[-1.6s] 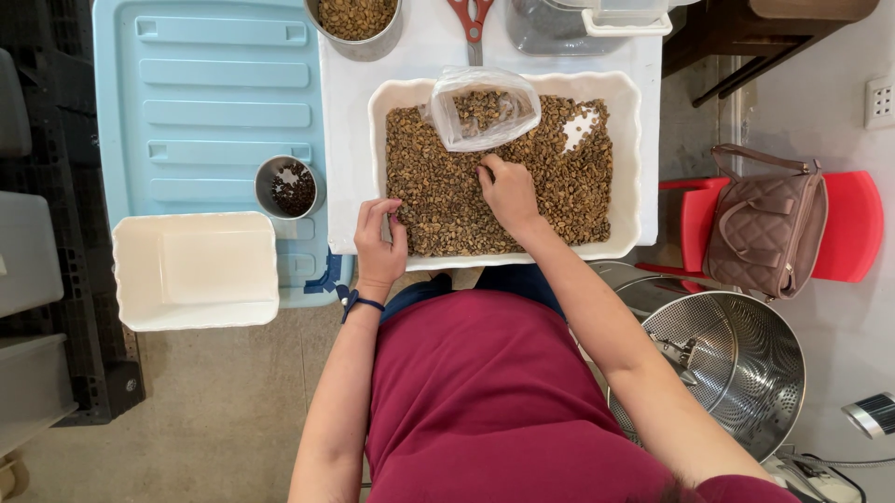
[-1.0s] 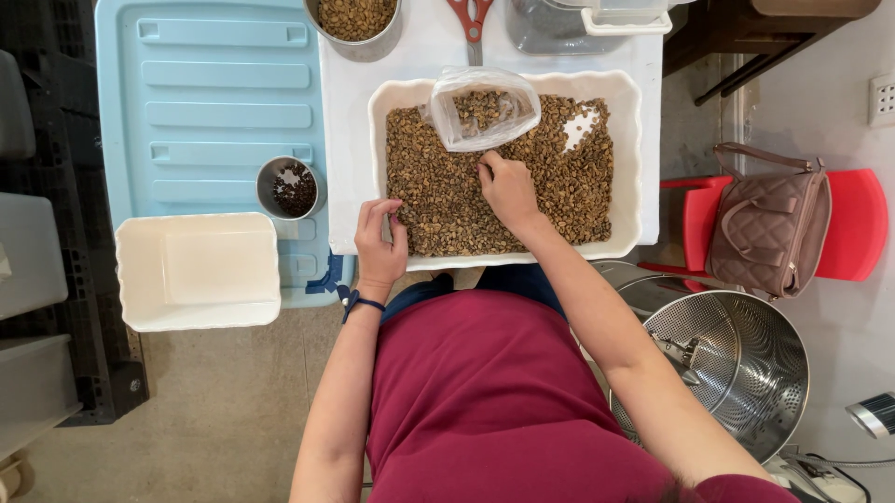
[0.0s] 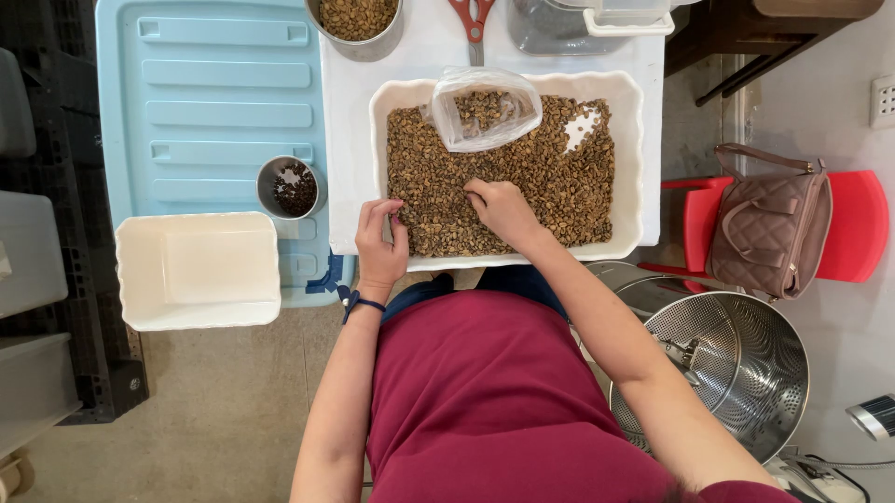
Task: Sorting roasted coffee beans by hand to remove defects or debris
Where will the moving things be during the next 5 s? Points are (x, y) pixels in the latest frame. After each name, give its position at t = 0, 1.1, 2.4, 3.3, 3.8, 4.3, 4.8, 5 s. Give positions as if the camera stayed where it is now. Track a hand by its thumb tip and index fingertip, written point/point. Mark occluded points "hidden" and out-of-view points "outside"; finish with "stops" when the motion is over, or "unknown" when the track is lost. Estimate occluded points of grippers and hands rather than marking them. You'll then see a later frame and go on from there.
right hand: (472, 192)/(465, 192) (457, 195)/(445, 204) (438, 227)/(423, 222) (431, 226)/(424, 227) (424, 224)/(428, 221) (452, 207)/(445, 217) (435, 226)/(430, 219) (434, 226)/(428, 225)

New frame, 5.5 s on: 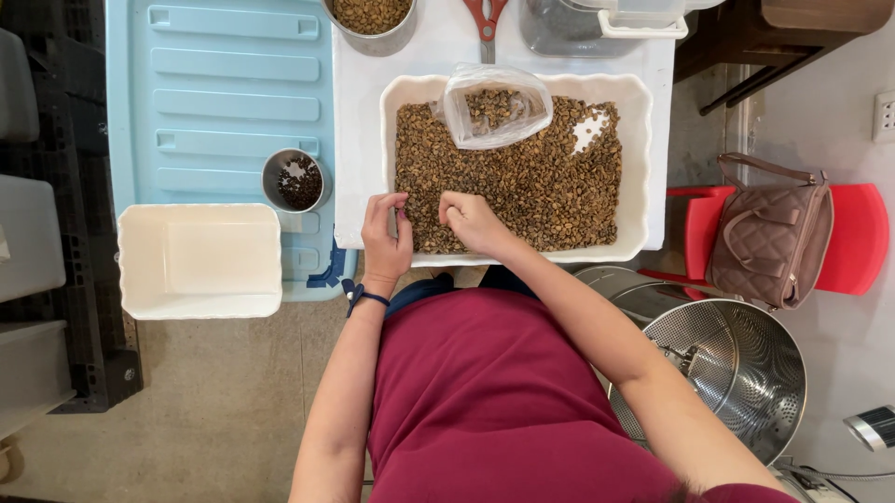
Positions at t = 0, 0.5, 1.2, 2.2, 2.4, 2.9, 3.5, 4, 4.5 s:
right hand: (451, 210)/(438, 220) (423, 214)/(415, 211) (419, 216)/(417, 211) (513, 189)/(504, 201) (495, 207)/(481, 205) (489, 204)/(482, 204) (504, 193)/(498, 205) (489, 224)/(481, 221) (475, 221)/(469, 215)

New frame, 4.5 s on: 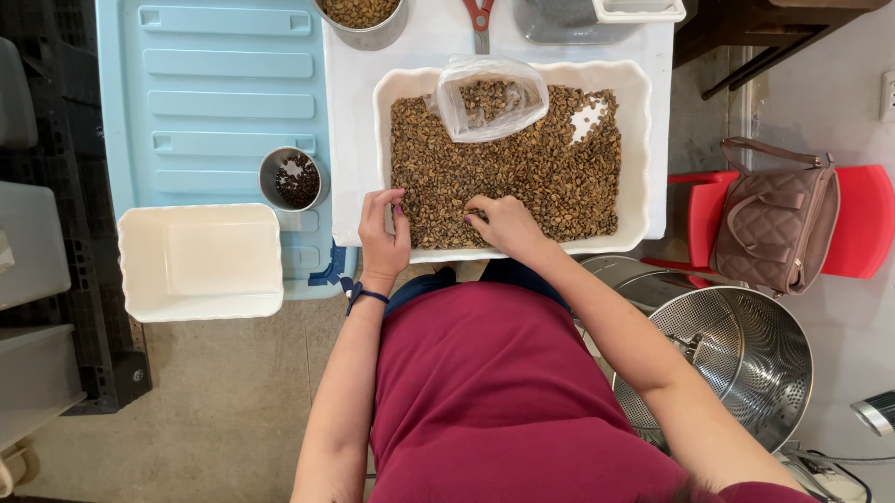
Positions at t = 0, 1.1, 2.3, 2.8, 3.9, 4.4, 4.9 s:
right hand: (472, 215)/(467, 210) (475, 211)/(469, 224) (457, 228)/(447, 225) (456, 227)/(449, 224) (449, 217)/(449, 220) (449, 206)/(443, 216) (417, 220)/(411, 217)

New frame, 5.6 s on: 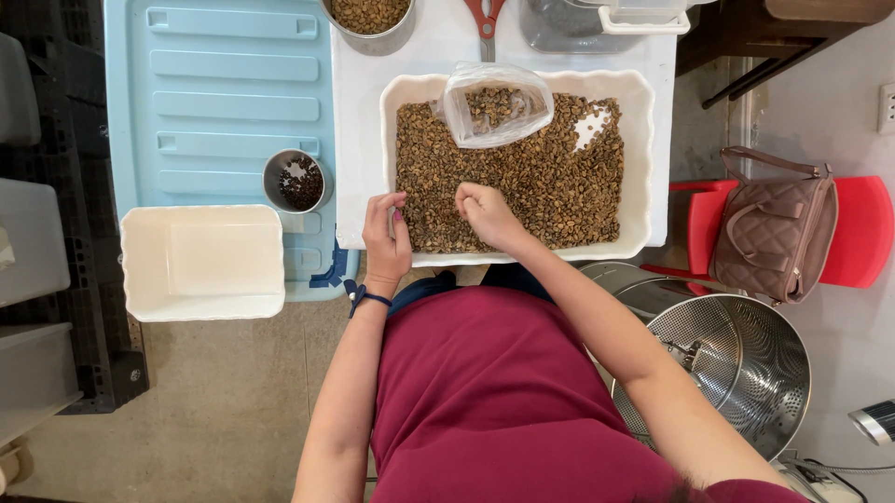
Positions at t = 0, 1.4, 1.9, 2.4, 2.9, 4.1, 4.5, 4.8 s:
right hand: (468, 202)/(462, 215) (461, 159)/(456, 157) (457, 163)/(456, 162) (465, 180)/(461, 181) (485, 170)/(477, 188) (464, 171)/(453, 180) (451, 162)/(439, 172) (451, 165)/(436, 160)

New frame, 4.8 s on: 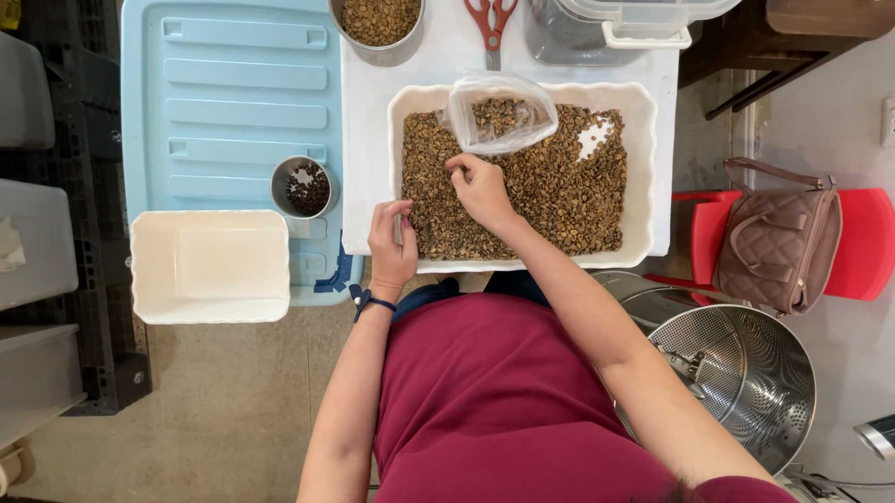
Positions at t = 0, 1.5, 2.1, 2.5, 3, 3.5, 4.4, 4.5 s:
right hand: (457, 172)/(441, 167) (439, 192)/(426, 188) (413, 179)/(413, 175) (420, 187)/(420, 188) (512, 201)/(500, 212) (524, 179)/(511, 182) (509, 180)/(507, 179) (513, 184)/(509, 179)

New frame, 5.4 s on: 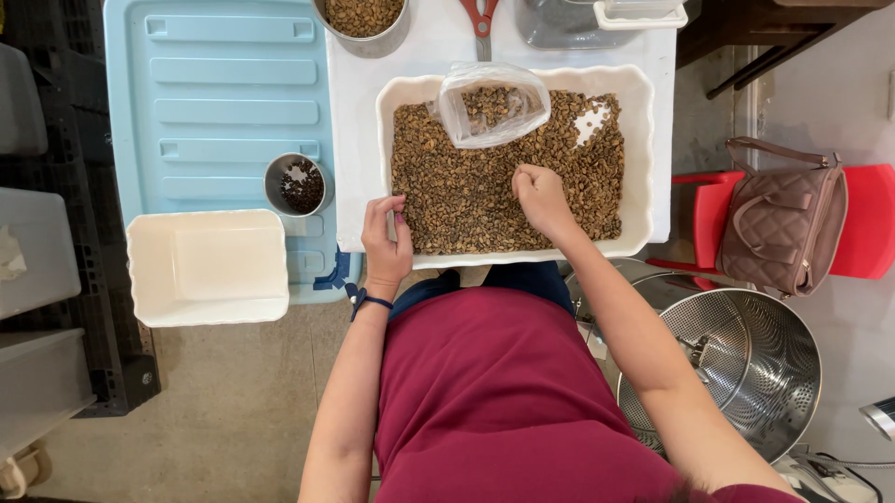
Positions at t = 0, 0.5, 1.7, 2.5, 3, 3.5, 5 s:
right hand: (525, 182)/(514, 196) (498, 185)/(494, 178) (521, 112)/(512, 110) (465, 217)/(460, 209) (526, 217)/(530, 210) (497, 172)/(497, 164) (484, 209)/(474, 202)

